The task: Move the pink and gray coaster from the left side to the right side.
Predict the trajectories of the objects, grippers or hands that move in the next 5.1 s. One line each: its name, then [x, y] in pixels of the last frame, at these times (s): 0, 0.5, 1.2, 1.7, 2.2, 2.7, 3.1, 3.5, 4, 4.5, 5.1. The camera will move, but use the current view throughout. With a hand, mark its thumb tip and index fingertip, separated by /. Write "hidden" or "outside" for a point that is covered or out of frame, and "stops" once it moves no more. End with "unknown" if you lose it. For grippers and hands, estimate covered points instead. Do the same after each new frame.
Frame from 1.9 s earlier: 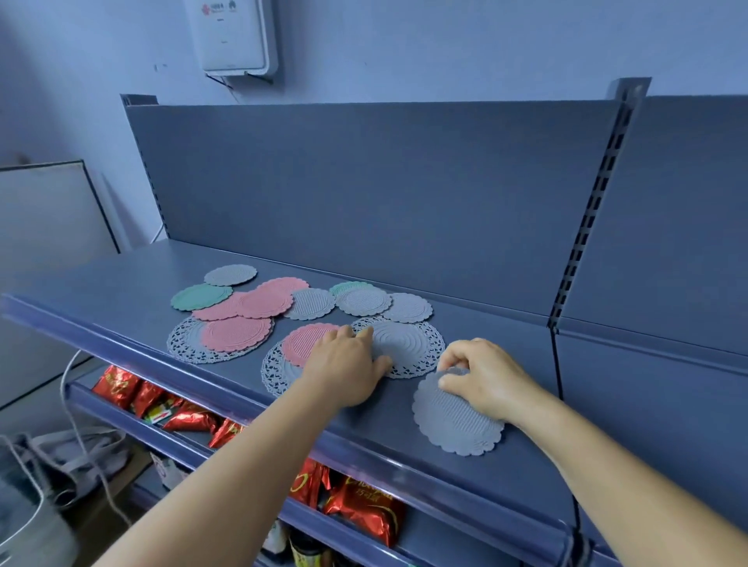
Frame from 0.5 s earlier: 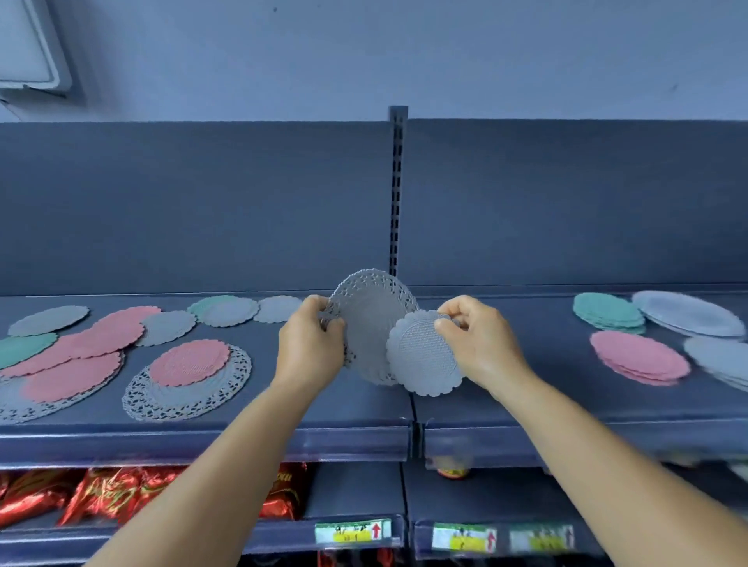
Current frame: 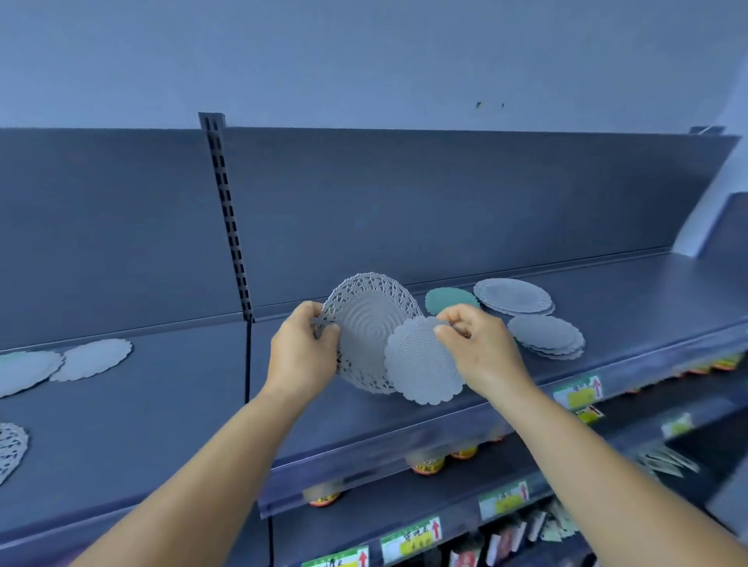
large gray lace-edged coaster: [370, 331] [474, 286] [515, 281] [510, 298] stops
gray scalloped coaster: [425, 360] [556, 312] [544, 331] stops
small pink scalloped coaster: outside outside outside outside outside outside outside outside outside outside [31, 417]
left hand: [331, 322]/[340, 317] [446, 279]/[452, 275] [496, 271]/[486, 253] [498, 293]/[488, 292] [451, 293]/[437, 274] [281, 368]/[264, 335] [56, 469]/[38, 415] outside outside outside outside
right hand: [439, 324]/[435, 326] [562, 290]/[556, 291] [547, 277]/[543, 259] [537, 287]/[531, 279] [475, 292]/[466, 270] [310, 359]/[305, 326] [114, 441]/[121, 391] outside outside outside [63, 375]/[54, 377]

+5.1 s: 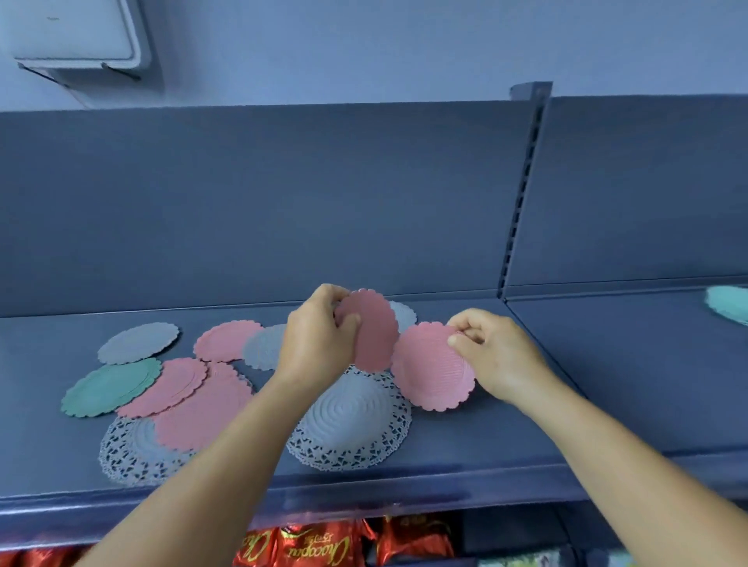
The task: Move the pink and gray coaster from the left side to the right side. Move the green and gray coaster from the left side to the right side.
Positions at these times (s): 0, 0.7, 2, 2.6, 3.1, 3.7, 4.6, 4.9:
small pink scalloped coaster: [432, 366] outside outside outside stops
small pink scalloped coaster: [366, 331] [711, 336] outside hidden hidden hidden hidden hidden
large gray lace-edged coaster: [348, 416] [348, 416] [348, 416] [348, 416] [348, 416] [348, 416] [346, 371] [344, 366]
small gray scalloped coaster: [401, 316] [401, 316] [401, 316] [401, 316] [401, 316] [401, 316] [401, 316] [382, 320]
left hand: [350, 310]/[350, 295] [681, 313]/[683, 308] outside outside/[728, 324] [581, 369]/[546, 338] [363, 398]/[338, 360] [322, 335]/[316, 326] [314, 327]/[307, 319]
right hand: [450, 333]/[441, 333] outside outside outside [626, 364]/[600, 324] [402, 385]/[397, 342] [387, 316]/[379, 293] [377, 319]/[364, 303]

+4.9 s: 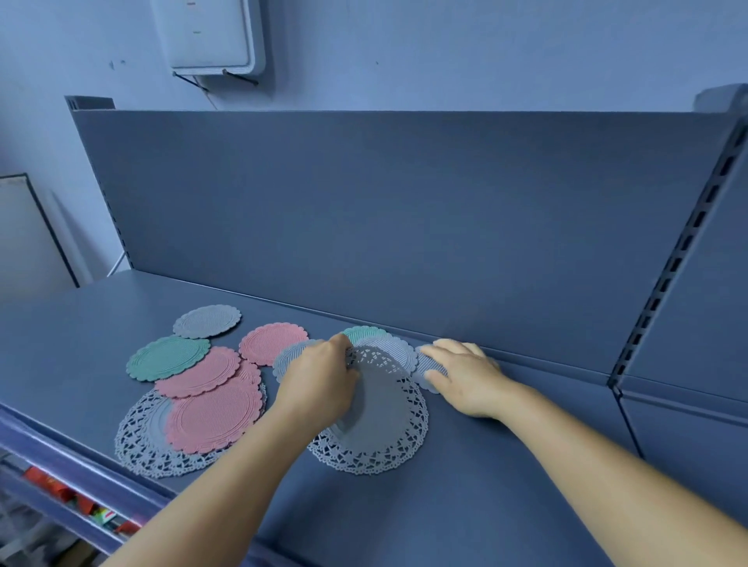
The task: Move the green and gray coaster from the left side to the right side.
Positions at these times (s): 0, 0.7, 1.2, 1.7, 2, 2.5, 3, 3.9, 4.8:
large gray lace-edged coaster: [368, 410] [386, 425] [526, 478] outside outside outside outside outside outside
small gray scalloped coaster: [435, 368] [473, 398] [678, 490] outside hidden outside outside stops
left hand: [346, 358]/[344, 345] [363, 372]/[359, 357] [492, 409]/[498, 409] outside outside outside outside outside outside
right hand: [424, 368]/[419, 342] [489, 391]/[485, 380] outside/[733, 490] outside unknown

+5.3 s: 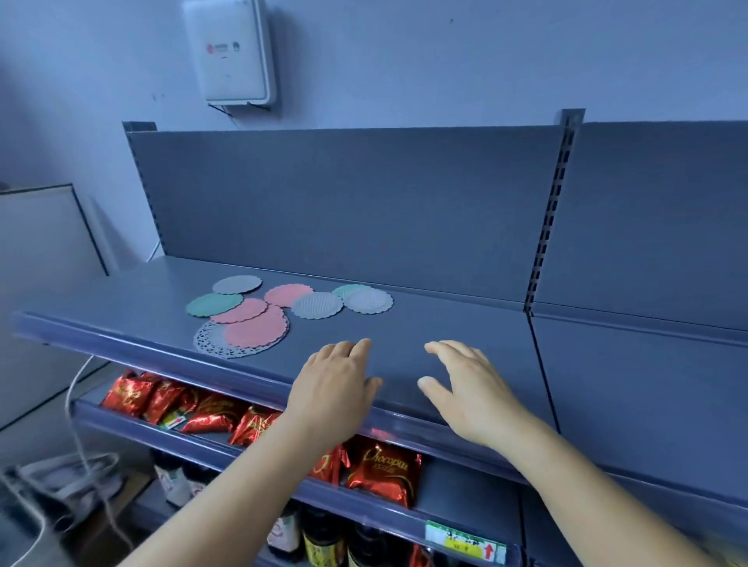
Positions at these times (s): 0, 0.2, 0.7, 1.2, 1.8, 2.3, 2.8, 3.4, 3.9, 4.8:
green scalloped coaster: [214, 304] [214, 304] [214, 304] [214, 304] [240, 304] [272, 308] [435, 330] outside outside outside
small gray scalloped coaster: [317, 305] [317, 305] [317, 305] [317, 305] [322, 319] [342, 320] [507, 349] outside outside outside
left hand: [382, 365]/[373, 325] [330, 351]/[320, 318] [264, 308]/[256, 295] [258, 306]/[250, 302] [260, 314]/[244, 280] [273, 288]/[284, 278] [437, 305]/[440, 296] outside outside outside
right hand: [419, 368]/[424, 333] [366, 347]/[369, 317] [307, 306]/[303, 290] [299, 308]/[293, 294] [302, 319]/[323, 290] [353, 306]/[347, 301] [536, 335]/[523, 328] outside outside outside

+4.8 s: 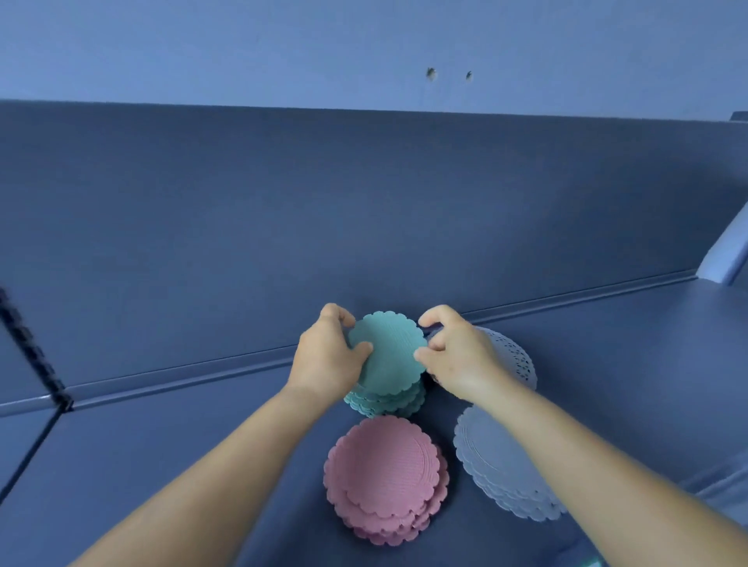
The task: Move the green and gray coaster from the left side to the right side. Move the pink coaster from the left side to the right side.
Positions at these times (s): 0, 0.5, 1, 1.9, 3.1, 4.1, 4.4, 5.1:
green scalloped coaster: [387, 352] [380, 373] stops
small pink scalloped coaster: outside outside outside outside outside outside outside [328, 478]
small pink scalloped coaster: outside outside outside outside outside outside outside [430, 496]
left hand: [366, 339]/[353, 324] [352, 366]/[347, 373] [124, 471]/[118, 410] unknown
right hand: [420, 349]/[417, 323] [399, 356]/[388, 349] [171, 465]/[179, 402] outside outside outside outside [482, 491]/[462, 463]

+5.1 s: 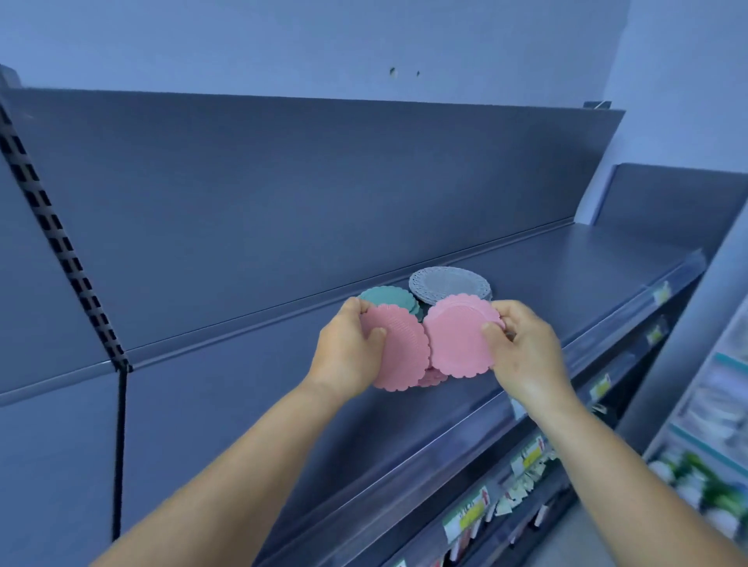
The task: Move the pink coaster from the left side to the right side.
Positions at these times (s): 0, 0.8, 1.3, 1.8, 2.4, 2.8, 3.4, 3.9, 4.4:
small pink scalloped coaster: [393, 347] [433, 339] [444, 336] hidden hidden hidden hidden hidden hidden
small pink scalloped coaster: [462, 336] [446, 310] [427, 334] [425, 338] hidden hidden hidden hidden hidden
left hand: [376, 322]/[376, 311] [393, 322]/[393, 314] [402, 343]/[394, 346] [309, 391]/[285, 364] outside unknown
right hand: [490, 326]/[476, 314] [453, 293]/[442, 280] [416, 323]/[411, 317] [326, 382]/[309, 340] outside outside unknown

